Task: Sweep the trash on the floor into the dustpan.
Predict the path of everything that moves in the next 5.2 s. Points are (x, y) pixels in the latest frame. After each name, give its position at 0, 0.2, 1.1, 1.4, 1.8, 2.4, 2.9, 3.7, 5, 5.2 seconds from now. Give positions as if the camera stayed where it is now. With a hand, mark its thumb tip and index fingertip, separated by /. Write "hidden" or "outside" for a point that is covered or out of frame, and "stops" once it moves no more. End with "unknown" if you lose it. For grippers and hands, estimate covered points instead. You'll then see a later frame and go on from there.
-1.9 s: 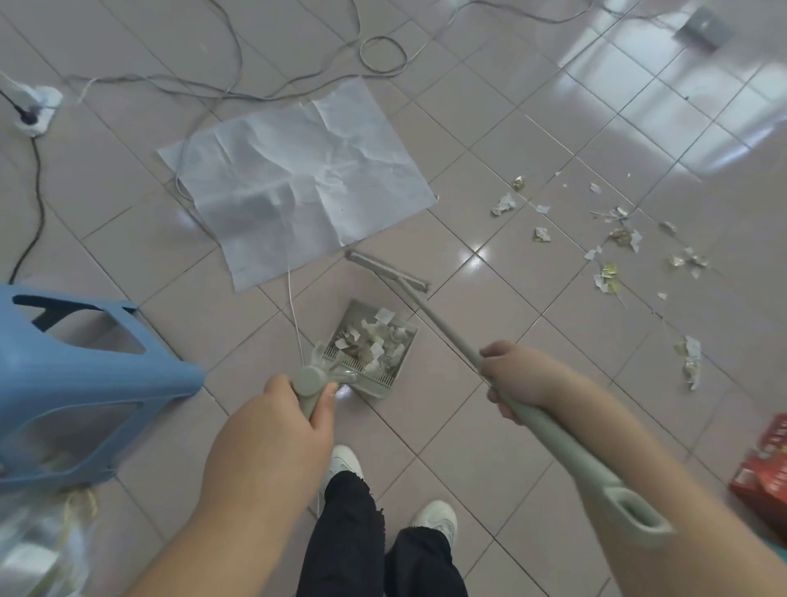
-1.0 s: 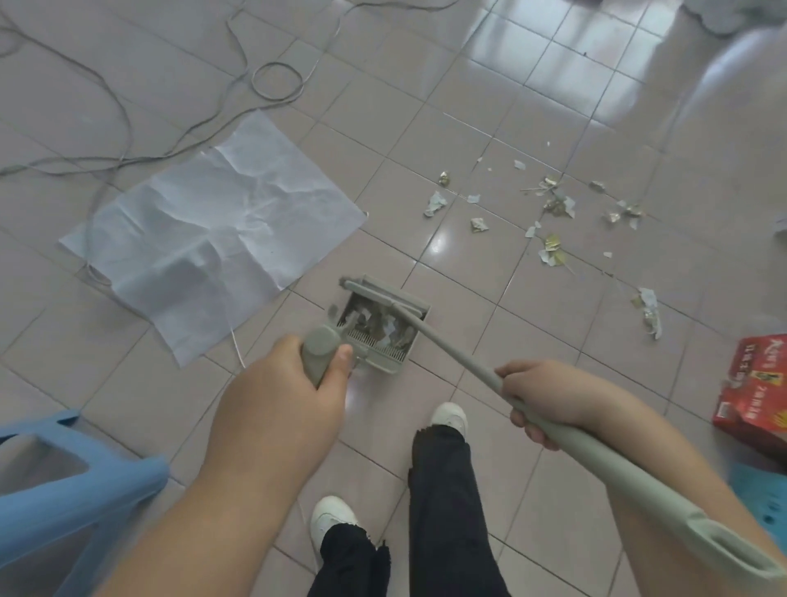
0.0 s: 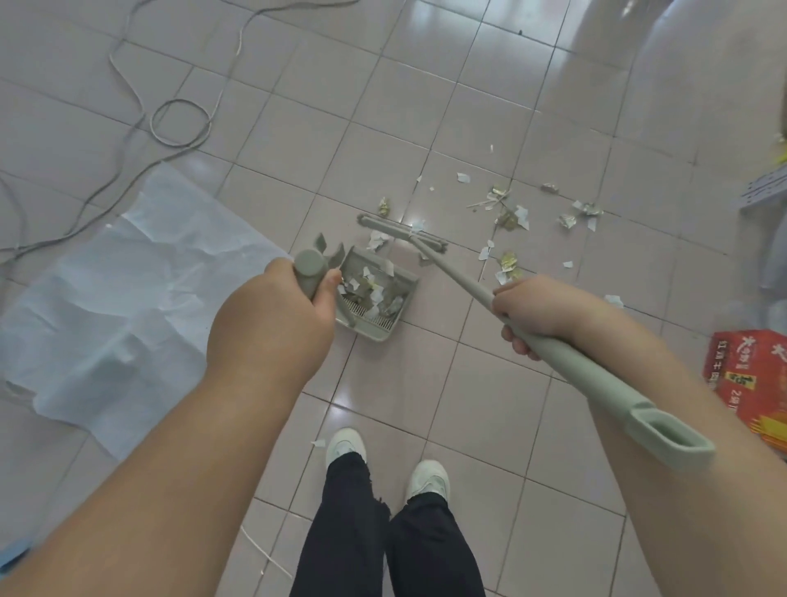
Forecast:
green long-handled dustpan: (373, 295) (354, 274) (317, 262) (304, 288) (311, 293) (325, 355) (273, 465) (275, 472) (261, 525) (262, 551)
green broom: (486, 297) (449, 250) (442, 252) (408, 294) (455, 348) (451, 368) (479, 430) (466, 488) (418, 508) (385, 523)
small crumpled paper scrap: (414, 279) (414, 279) (414, 279) (414, 279) (414, 279) (414, 279) (414, 279) (388, 358) hidden hidden
left hand: (331, 263)/(298, 288) (305, 238)/(274, 263) (286, 246)/(258, 277) (259, 287)/(233, 320) (262, 286)/(237, 319) (267, 324)/(241, 353) (214, 440)/(184, 468) (224, 482)/(190, 503) (202, 524)/(166, 549) (193, 553)/(164, 568)
right hand: (501, 310)/(492, 316) (459, 257)/(458, 271) (455, 260)/(451, 269) (417, 302)/(416, 310) (482, 371)/(465, 378) (462, 376)/(453, 378) (491, 449)/(487, 454) (482, 515)/(459, 483) (427, 531)/(412, 514) (391, 542)/(383, 536)

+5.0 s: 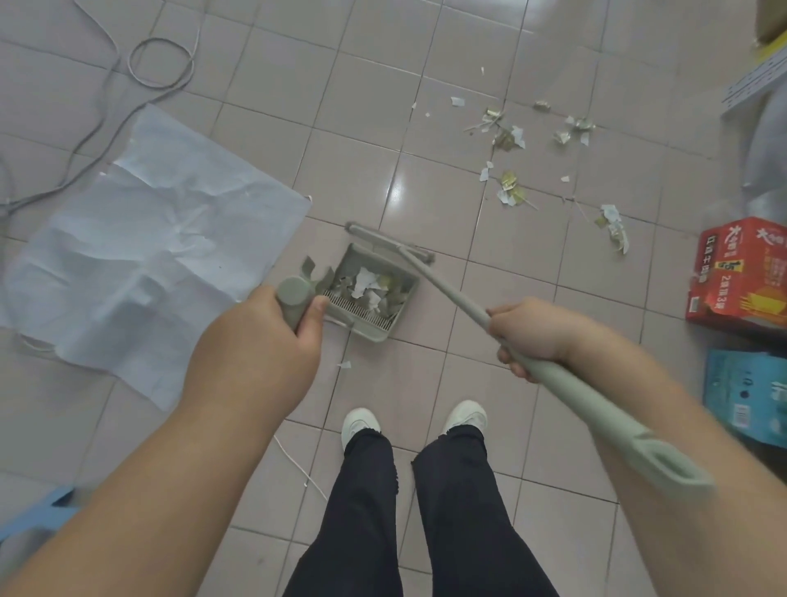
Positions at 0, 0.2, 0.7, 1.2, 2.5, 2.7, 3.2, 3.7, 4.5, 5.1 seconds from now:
green long-handled dustpan: (368, 291) (370, 315) (370, 442) outside outside outside outside (400, 595) (646, 285) (621, 101)
green broom: (482, 318) (450, 343) (506, 391) (457, 450) outside outside outside (485, 550) (656, 342) (673, 173)
left hand: (319, 285)/(286, 316) (314, 310)/(285, 335) (299, 444)/(272, 486) outside outside outside outside (350, 594)/outside (613, 267)/(575, 303) (602, 72)/(559, 96)
right hand: (496, 328)/(476, 329) (460, 353)/(448, 359) (526, 405)/(502, 396) (470, 453)/(471, 468) outside outside outside (504, 573)/(488, 572) (677, 353)/(644, 354) (695, 172)/(662, 188)

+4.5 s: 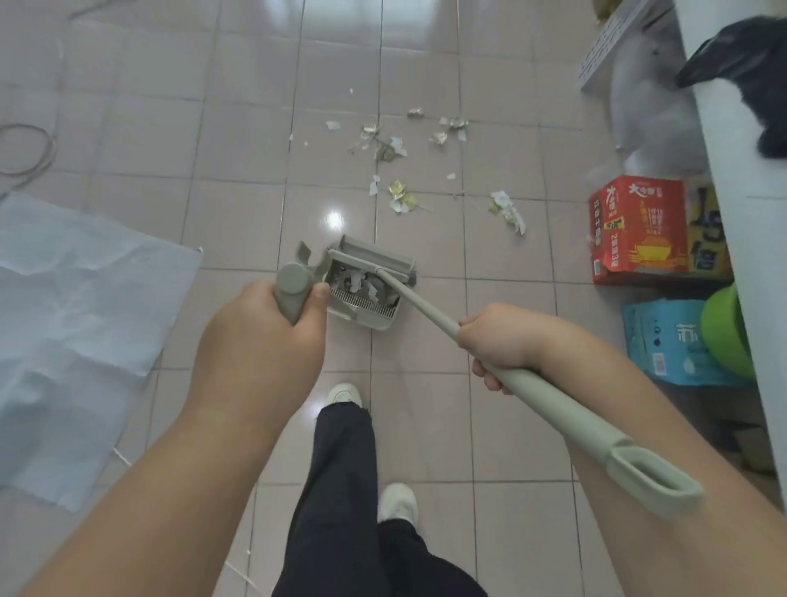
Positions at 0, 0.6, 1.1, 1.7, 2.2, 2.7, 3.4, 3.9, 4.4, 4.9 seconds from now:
green long-handled dustpan: (365, 286) (337, 108) (341, 80) (342, 76) (343, 83) (326, 86) (302, 90) (307, 98) (374, 84) (533, 77)
green broom: (453, 330) (436, 162) (418, 138) (447, 144) (423, 184) (440, 132) (437, 141) (381, 198) (452, 160) (605, 150)
yellow and white paper scrap: (401, 197) (401, 197) (398, 201) (385, 221) hidden hidden hidden hidden hidden hidden
brown paper scrap: (386, 151) (386, 151) (386, 151) (335, 20) (328, 31) (321, 42) hidden hidden hidden hidden
left hand: (316, 277)/(297, 321) (305, 85)/(275, 116) (309, 51)/(281, 74) (311, 50)/(282, 77) (312, 51)/(281, 80) (278, 52)/(252, 91) (261, 74)/(236, 108) (262, 73)/(237, 110) (345, 53)/(317, 91) (525, 44)/(491, 64)
right hand: (466, 338)/(451, 344) (446, 158)/(436, 178) (425, 144)/(423, 153) (456, 148)/(445, 154) (432, 184)/(425, 199) (452, 143)/(448, 146) (452, 140)/(442, 160) (394, 201)/(385, 210) (461, 157)/(453, 178) (614, 155)/(599, 171)

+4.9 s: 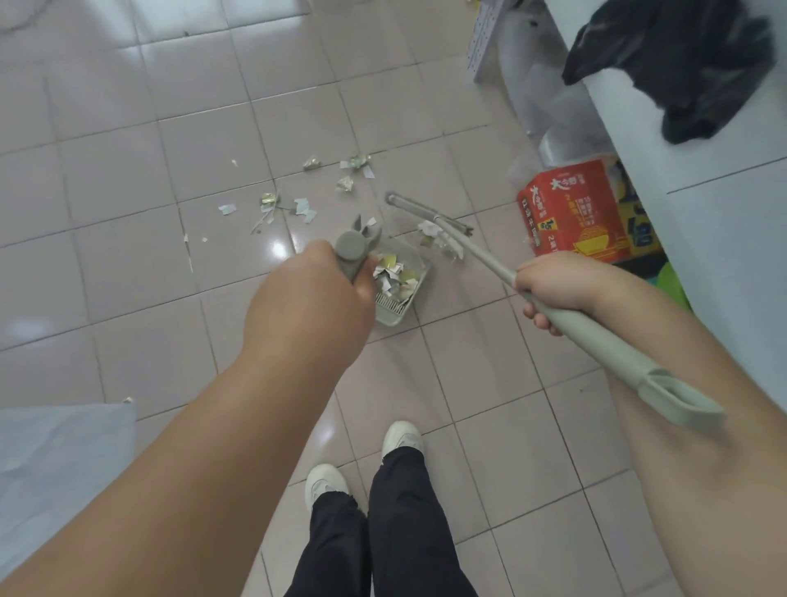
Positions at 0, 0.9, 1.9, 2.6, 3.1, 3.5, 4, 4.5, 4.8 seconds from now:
green long-handled dustpan: (391, 281) (437, 261) (312, 266) (218, 233) (203, 246) (123, 328) (18, 366) outside outside
green broom: (507, 276) (528, 291) (436, 229) (399, 262) (371, 306) (341, 243) (221, 231) (211, 283) (188, 262)
long crumpled white paper scrap: (440, 239) (405, 276) hidden hidden hidden hidden hidden hidden hidden
gold and white paper scrap: (268, 201) (268, 201) (268, 201) (268, 201) (268, 201) (268, 201) (271, 218) (259, 248) hidden
left hand: (368, 249)/(336, 277) (407, 224)/(376, 253) (241, 230)/(222, 278) (182, 225)/(159, 268) (178, 230)/(156, 269) (62, 312)/(57, 361) outside outside outside
right hand: (518, 285)/(509, 297) (538, 300)/(520, 294) (446, 233)/(445, 243) (414, 261)/(391, 260) (382, 311)/(373, 318) (340, 244)/(343, 248) (229, 232)/(233, 237) (214, 288)/(213, 293) (195, 267)/(199, 274)

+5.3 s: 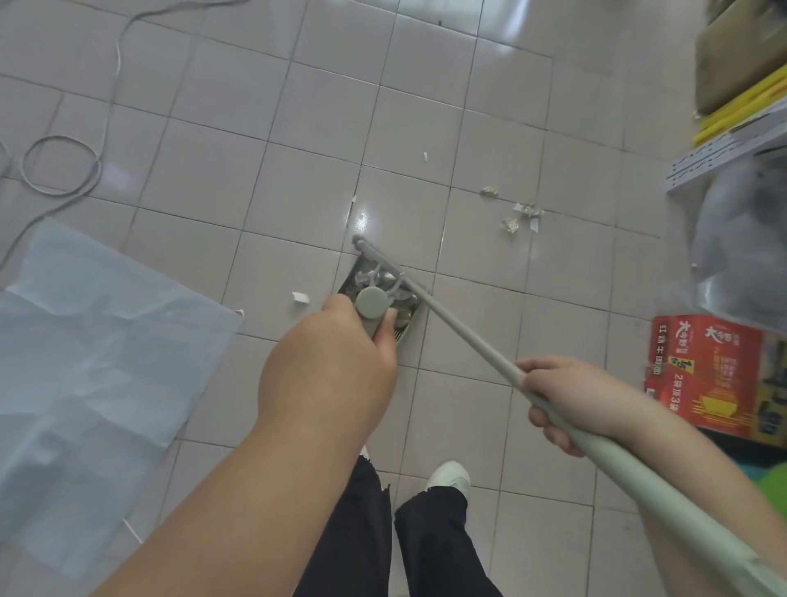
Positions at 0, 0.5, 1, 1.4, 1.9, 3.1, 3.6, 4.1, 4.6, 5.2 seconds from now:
green long-handled dustpan: (382, 298) (399, 334) (401, 444) (312, 577) outside (169, 585) outside outside outside outside
green broom: (512, 372) (472, 376) (525, 378) (476, 398) (342, 432) (368, 477) (407, 433) (362, 502) (365, 466) (364, 536)
left hand: (391, 299)/(350, 324) (388, 309)/(348, 333) (359, 434)/(330, 461) (239, 569)/outside outside outside outside outside outside outside
right hand: (523, 382)/(500, 373) (485, 383)/(468, 387) (543, 389)/(518, 383) (490, 400)/(489, 417) (351, 438)/(350, 442) (381, 491)/(373, 482) (420, 445)/(412, 448) (374, 513)/(370, 511) (373, 472)/(369, 472) (381, 551)/(368, 538)

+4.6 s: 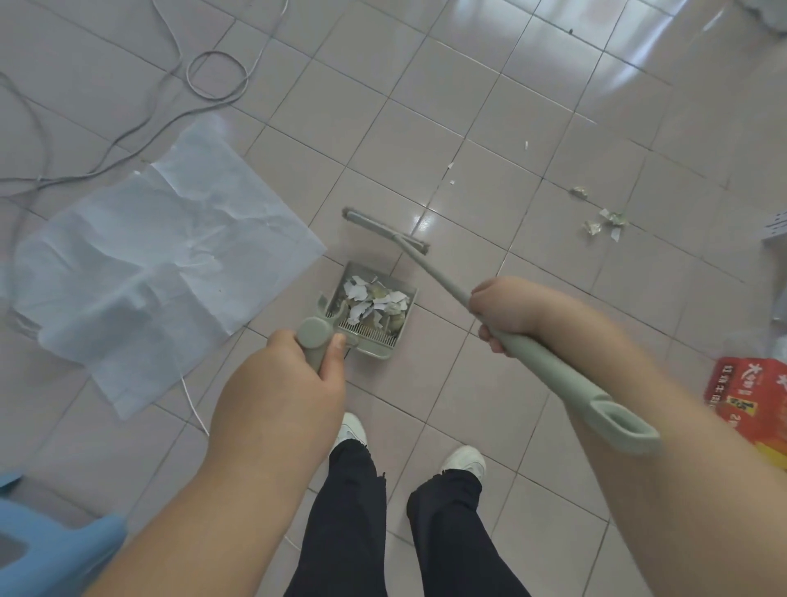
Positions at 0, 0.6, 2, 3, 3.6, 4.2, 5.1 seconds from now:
green long-handled dustpan: (370, 311) (387, 293) (608, 9) outside outside (529, 24) outside
green broom: (470, 303) (453, 361) (672, 82) (613, 79) (634, 94) (563, 130) (677, 141)
left hand: (336, 322)/(306, 355) (352, 298)/(326, 339) outside outside/(498, 1) outside/(497, 9) (508, 9)/(472, 47) outside/(549, 11)
right hand: (478, 304)/(468, 313) (469, 370)/(452, 369) (681, 84)/(665, 98) (623, 83)/(607, 97) (648, 100)/(628, 88) (573, 135)/(565, 146) (693, 145)/(666, 129)

